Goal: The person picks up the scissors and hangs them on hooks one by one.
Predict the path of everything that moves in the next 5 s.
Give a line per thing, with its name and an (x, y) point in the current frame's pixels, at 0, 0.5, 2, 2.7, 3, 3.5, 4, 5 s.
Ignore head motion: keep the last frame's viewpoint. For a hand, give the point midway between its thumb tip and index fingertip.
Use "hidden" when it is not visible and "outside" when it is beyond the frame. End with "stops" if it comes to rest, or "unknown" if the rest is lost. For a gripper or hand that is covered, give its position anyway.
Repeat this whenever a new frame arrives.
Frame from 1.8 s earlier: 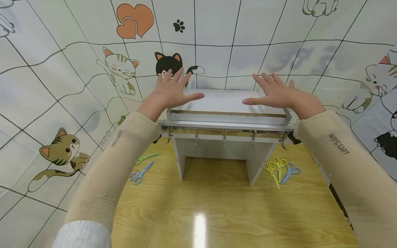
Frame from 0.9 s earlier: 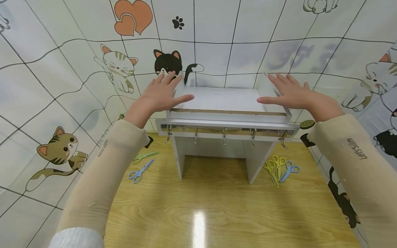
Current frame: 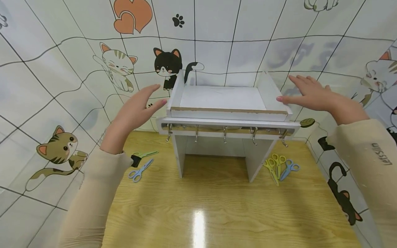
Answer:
left hand: (165, 93) (151, 111) (182, 149) (182, 152) stops
right hand: (288, 85) (296, 86) (298, 128) (292, 148) (288, 155) (282, 161) (280, 167) (277, 174)

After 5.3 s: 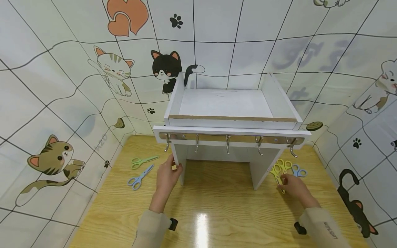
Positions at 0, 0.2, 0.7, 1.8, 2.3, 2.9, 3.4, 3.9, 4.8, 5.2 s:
yellow scissors: (277, 176) (276, 175) (276, 175) (277, 177) (281, 172) (297, 158) (318, 147) (327, 149) (294, 164) (289, 164)
right hand: (282, 183) (282, 183) (284, 184) (285, 182) (294, 179) (309, 169) (324, 164) (330, 165) (307, 175) (304, 175)

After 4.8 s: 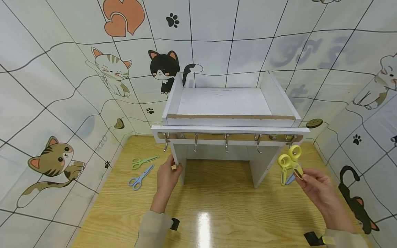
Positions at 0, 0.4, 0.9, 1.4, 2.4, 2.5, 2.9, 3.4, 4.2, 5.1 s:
yellow scissors: (293, 162) (288, 162) (288, 161) (286, 160) (282, 158) stops
right hand: (307, 173) (303, 173) (298, 170) (297, 171) (294, 171) (295, 171) (294, 172) (291, 176) (291, 183) (300, 179)

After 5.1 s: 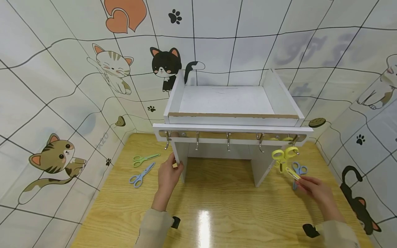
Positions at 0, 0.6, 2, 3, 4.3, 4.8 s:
yellow scissors: (288, 169) (304, 152) (340, 116) (304, 137) (264, 162) (262, 162)
right hand: (302, 179) (318, 163) (350, 140) (322, 158) (288, 176) (281, 179)

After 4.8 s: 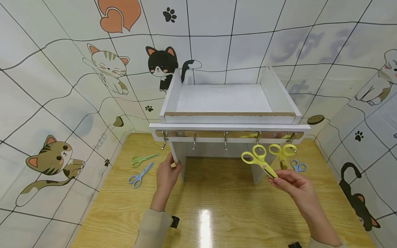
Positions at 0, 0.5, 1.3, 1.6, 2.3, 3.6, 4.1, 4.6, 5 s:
yellow scissors: (259, 161) (258, 159) (251, 154) stops
blue scissors: (298, 168) (298, 168) (298, 168) (298, 168) (298, 168) hidden (292, 173) (309, 157) (326, 140)
right hand: (279, 177) (276, 178) (280, 183) (286, 184) (298, 179) unknown

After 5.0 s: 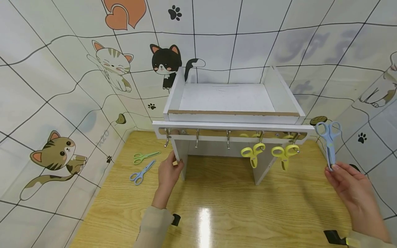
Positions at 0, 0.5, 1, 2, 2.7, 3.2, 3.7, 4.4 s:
blue scissors: (329, 141) (324, 141) (265, 158) (228, 155) (224, 154) stops
left hand: (184, 156) (184, 156) (183, 156) (183, 156) (183, 156) (183, 158) (168, 163) (152, 164)
right hand: (337, 166) (330, 167) (284, 178) (253, 178) (270, 174) (271, 167) (269, 163) (268, 162)

